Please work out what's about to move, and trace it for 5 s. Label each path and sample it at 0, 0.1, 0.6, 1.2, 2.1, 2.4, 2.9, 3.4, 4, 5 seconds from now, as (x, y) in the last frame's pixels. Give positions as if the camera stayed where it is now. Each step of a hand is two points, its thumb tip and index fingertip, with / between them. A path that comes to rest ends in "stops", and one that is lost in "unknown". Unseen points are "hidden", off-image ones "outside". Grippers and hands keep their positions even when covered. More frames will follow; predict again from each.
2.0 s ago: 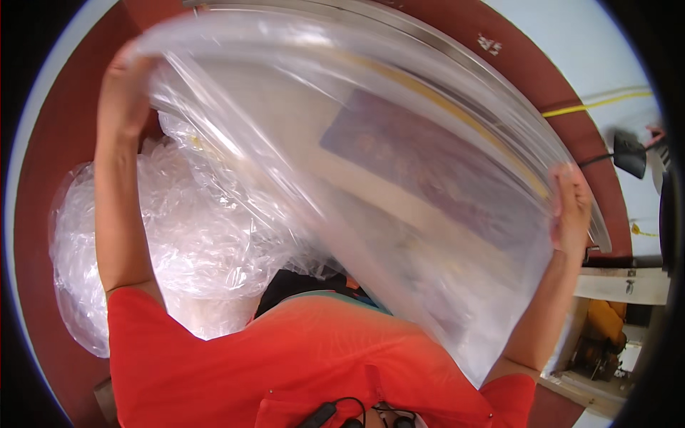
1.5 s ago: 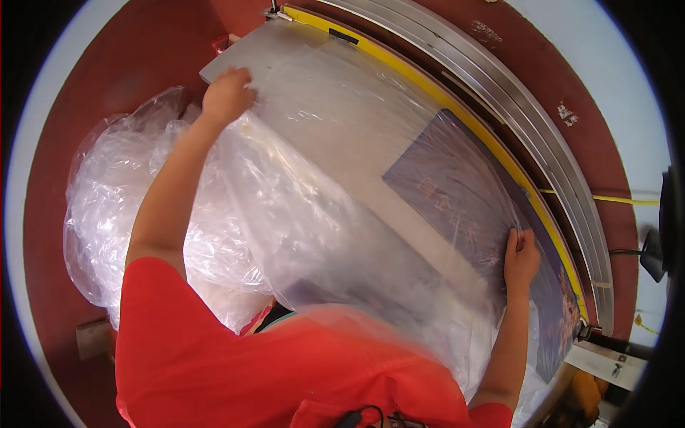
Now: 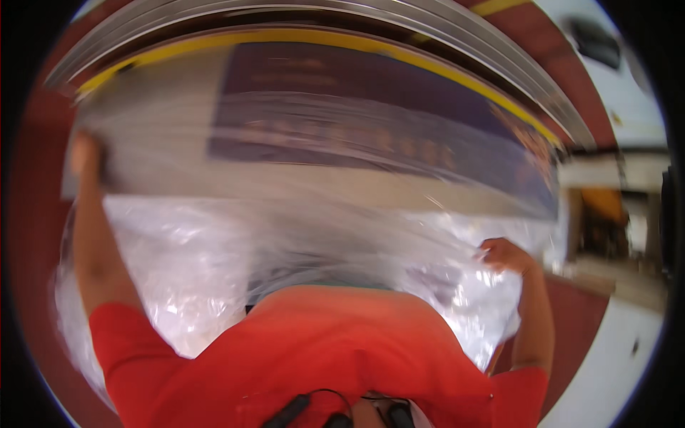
large clear plastic sheet: (305, 198) (367, 202) (369, 207) (372, 203) (348, 145) (344, 143) (340, 152) (376, 174) (384, 216) (348, 182)
left hand: (91, 131)/(83, 131) (89, 129)/(84, 127) (86, 129)/(82, 131) (38, 190)/(46, 180) (109, 62)/(109, 73) (101, 70)/(110, 74) (91, 79)/(95, 77) (224, 41)/(231, 28) (94, 141)/(98, 136) (89, 124)/(85, 127)
right hand: (489, 261)/(483, 258) (580, 265)/(579, 261) (501, 193)/(522, 172) (507, 150)/(512, 147) (525, 111)/(526, 122) (536, 120)/(532, 124) (521, 107)/(515, 111) (482, 114)/(476, 115) (435, 159)/(441, 152) (525, 168)/(533, 154)

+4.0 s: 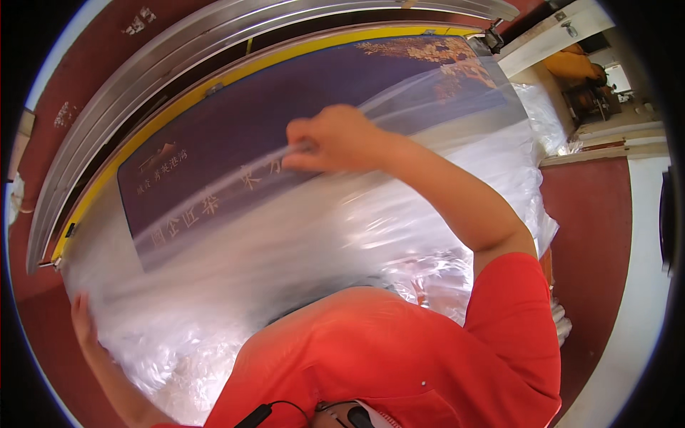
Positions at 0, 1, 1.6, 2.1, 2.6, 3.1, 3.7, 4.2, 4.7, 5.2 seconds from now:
large clear plastic sheet: (316, 225) (255, 221) (203, 268) (184, 303) (226, 252) (292, 211) (282, 206) (259, 184) (250, 193) (242, 200)
left hand: (87, 291)/(88, 285) (79, 277)/(78, 280) (79, 262)/(80, 264) (79, 258)/(77, 258) (79, 259)/(77, 261) (79, 271)/(78, 274) (57, 306)/(61, 301) (71, 231)/(70, 238) (66, 241)/(71, 244) (56, 276)/(58, 278)
right hand: (301, 157)/(307, 143) (446, 81)/(448, 60) (184, 359)/(154, 335) (278, 306)/(256, 297) unknown

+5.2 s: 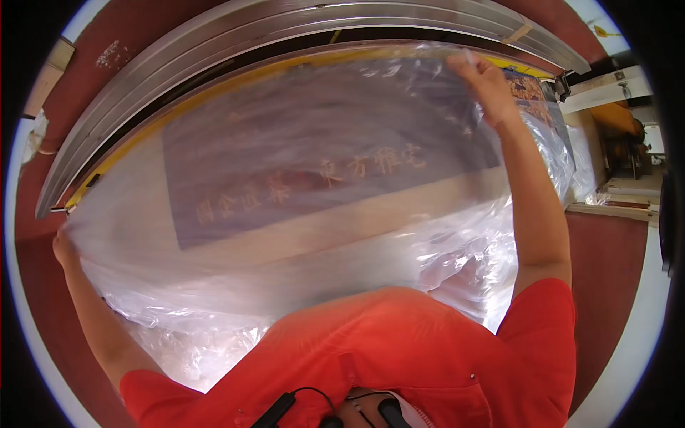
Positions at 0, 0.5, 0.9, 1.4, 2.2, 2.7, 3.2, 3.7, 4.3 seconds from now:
large clear plastic sheet: (300, 187) (356, 216) (359, 248) (392, 183) (248, 259) (231, 269) (352, 229) (352, 225) (363, 220)
left hand: (67, 219)/(69, 221) (411, 77)/(398, 77) (103, 253)/(105, 259) (75, 205)/(71, 202) (102, 202)/(99, 203) (103, 200)/(102, 203) (99, 196)/(95, 198) (94, 205)/(92, 208) (81, 234)/(83, 231)
right hand: (457, 63)/(451, 63) (425, 82)/(424, 82) (421, 207)/(420, 201) (625, 164)/(644, 144) (371, 111)/(361, 89) (230, 312)/(234, 310) (615, 202)/(611, 205) (521, 217)/(530, 210) (527, 120)/(530, 120)

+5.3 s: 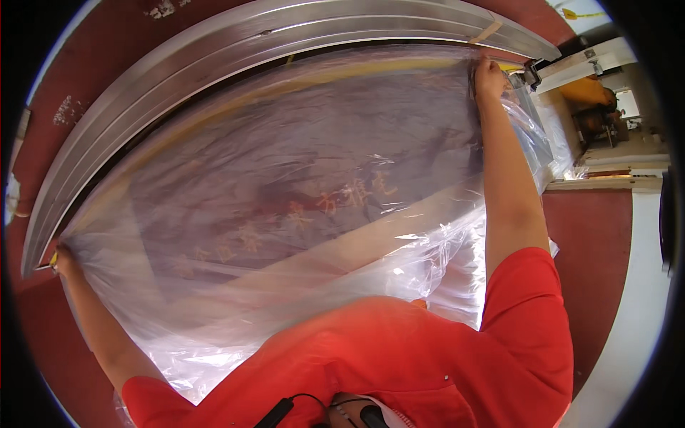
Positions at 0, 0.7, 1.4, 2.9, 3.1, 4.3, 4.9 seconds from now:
large clear plastic sheet: (294, 203) (302, 210) (351, 281) (347, 245) (388, 212) (248, 282) (224, 290)
left hand: (59, 243)/(60, 244) (52, 238)/(57, 234) (221, 161)/(211, 149) (73, 312)/(69, 315) (71, 234)/(66, 237) (81, 260)/(78, 258) (84, 256)/(90, 254)
right hand: (482, 55)/(483, 63) (499, 50)/(492, 53) (348, 260)/(343, 201) (563, 149)/(557, 141) (629, 150)/(647, 143) (462, 103)/(463, 81) (159, 375)/(147, 351)

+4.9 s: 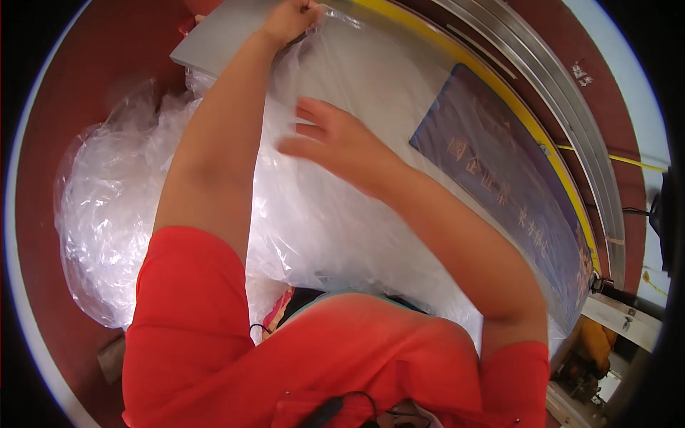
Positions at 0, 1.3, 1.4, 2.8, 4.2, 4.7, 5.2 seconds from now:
large clear plastic sheet: (369, 182) (521, 263) (486, 242) (457, 225) (441, 199) (495, 254) (462, 229)
left hand: (319, 11)/(317, 17) (283, 3)/(272, 3) (250, 11)/(241, 9) (179, 11)/(179, 12) outside (550, 204)/(542, 200) (312, 40)/(294, 45)

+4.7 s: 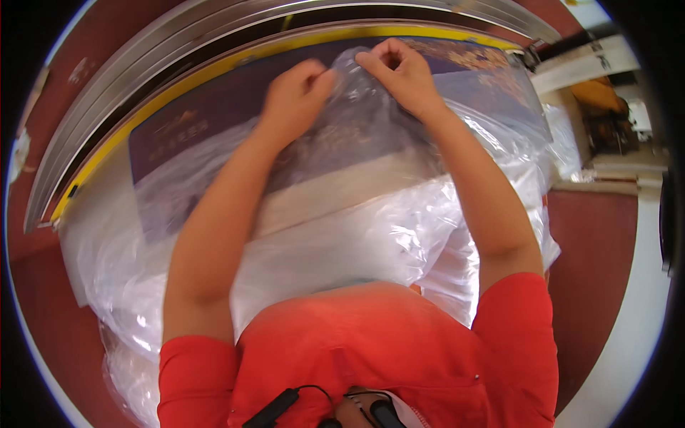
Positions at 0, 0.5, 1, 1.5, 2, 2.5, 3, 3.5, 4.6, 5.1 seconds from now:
large clear plastic sheet: (321, 203) (262, 225) (246, 244) (242, 195) (255, 177) (251, 184) (222, 230) (232, 320) (334, 207) (348, 183)
left hand: (322, 87)/(312, 94) (95, 228)/(95, 242) (84, 290)/(84, 283) (69, 187)/(74, 188) (87, 162)/(84, 174) (79, 170)/(88, 172) (91, 282)/(97, 295) (176, 269)/(166, 254) (88, 192)/(83, 193) (111, 281)/(108, 240)
right hand: (373, 61)/(385, 67) (360, 136)/(383, 87) (395, 70)/(410, 70) (403, 44)/(406, 52) (402, 22)/(396, 32) (410, 23)/(397, 32) (310, 74)/(314, 77) (211, 280)/(225, 274) (528, 150)/(531, 136) (521, 145)/(529, 122)

